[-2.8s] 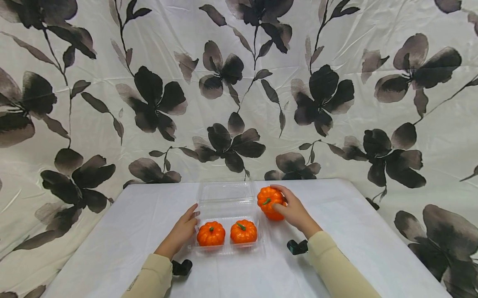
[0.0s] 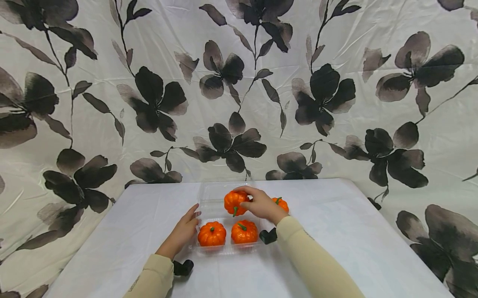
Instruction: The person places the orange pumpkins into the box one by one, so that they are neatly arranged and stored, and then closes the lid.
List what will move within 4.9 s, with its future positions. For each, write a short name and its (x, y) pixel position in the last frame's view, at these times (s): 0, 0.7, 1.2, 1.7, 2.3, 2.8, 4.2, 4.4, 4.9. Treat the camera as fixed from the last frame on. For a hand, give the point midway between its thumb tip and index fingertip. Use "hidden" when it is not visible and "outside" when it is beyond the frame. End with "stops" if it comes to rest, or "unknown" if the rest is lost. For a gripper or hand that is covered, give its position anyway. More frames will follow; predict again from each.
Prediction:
small orange pumpkin: (236, 203) (226, 204) (221, 205) (218, 207) (215, 212) stops
right hand: (230, 197) (220, 198) (216, 199) (212, 202) (208, 207) (204, 209) (199, 212) (200, 209) (213, 205)

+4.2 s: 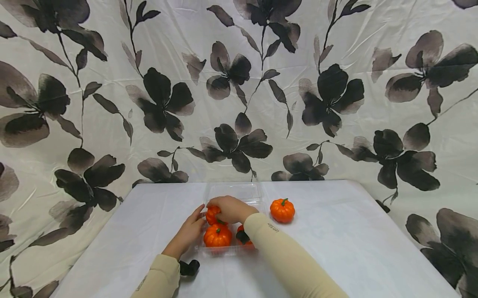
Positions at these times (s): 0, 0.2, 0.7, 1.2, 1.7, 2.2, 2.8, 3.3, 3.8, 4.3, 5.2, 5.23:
right hand: (205, 211) (206, 209) (219, 205) (233, 200) (246, 198) (258, 198) (268, 200) (273, 200) stops

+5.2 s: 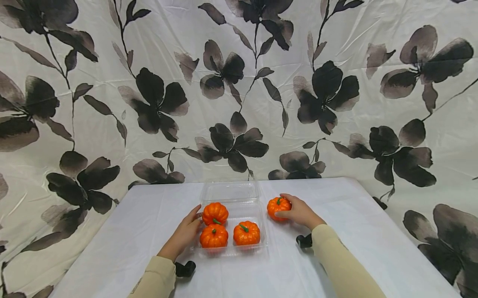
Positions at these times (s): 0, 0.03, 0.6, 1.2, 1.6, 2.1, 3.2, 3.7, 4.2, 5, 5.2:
small orange pumpkin: (279, 209) (279, 209) (281, 204) (279, 203) (276, 203) (276, 200) (270, 197) (264, 197) (259, 198) (253, 201) (252, 203)
right hand: (270, 203) (270, 203) (271, 199) (272, 194) (270, 193) (270, 191) (266, 189) (260, 189) (255, 190) (248, 195) (245, 197)

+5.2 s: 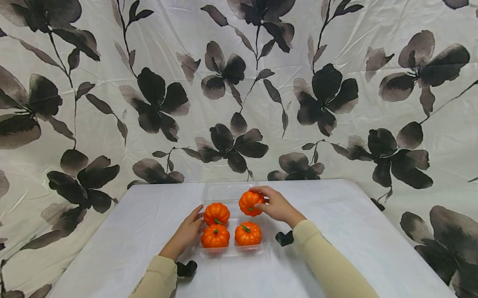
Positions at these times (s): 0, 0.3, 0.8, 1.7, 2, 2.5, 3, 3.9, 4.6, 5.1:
small orange pumpkin: (252, 203) (249, 205) (247, 208) (247, 213) stops
right hand: (245, 197) (242, 200) (240, 204) (239, 209) (240, 208) (239, 205) (244, 197) (251, 191) stops

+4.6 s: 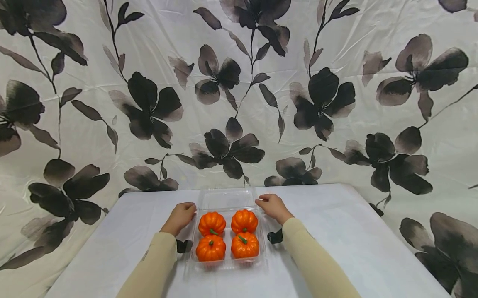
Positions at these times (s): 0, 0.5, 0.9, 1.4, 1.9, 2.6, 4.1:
clear plastic box with hinged lid: (228, 230) (227, 230) (228, 230) (227, 230) (229, 228) (229, 226) (230, 219)
left hand: (189, 205) (191, 205) (191, 204) (191, 202) (190, 198) (189, 186) (187, 181)
right hand: (250, 198) (250, 200) (250, 200) (249, 198) (250, 195) (251, 187) (256, 175)

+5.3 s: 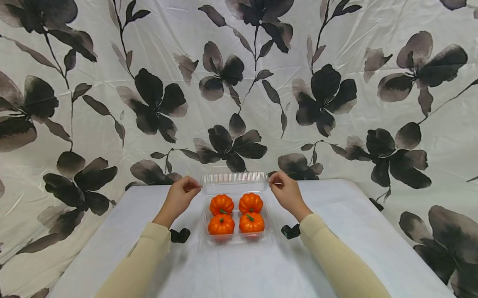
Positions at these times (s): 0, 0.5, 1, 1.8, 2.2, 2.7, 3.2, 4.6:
left hand: (194, 186) (193, 195) (192, 203) (192, 211) (193, 214) (193, 217) (196, 221) unknown
right hand: (263, 182) (264, 191) (264, 202) (266, 212) (264, 213) (265, 212) (263, 218) unknown

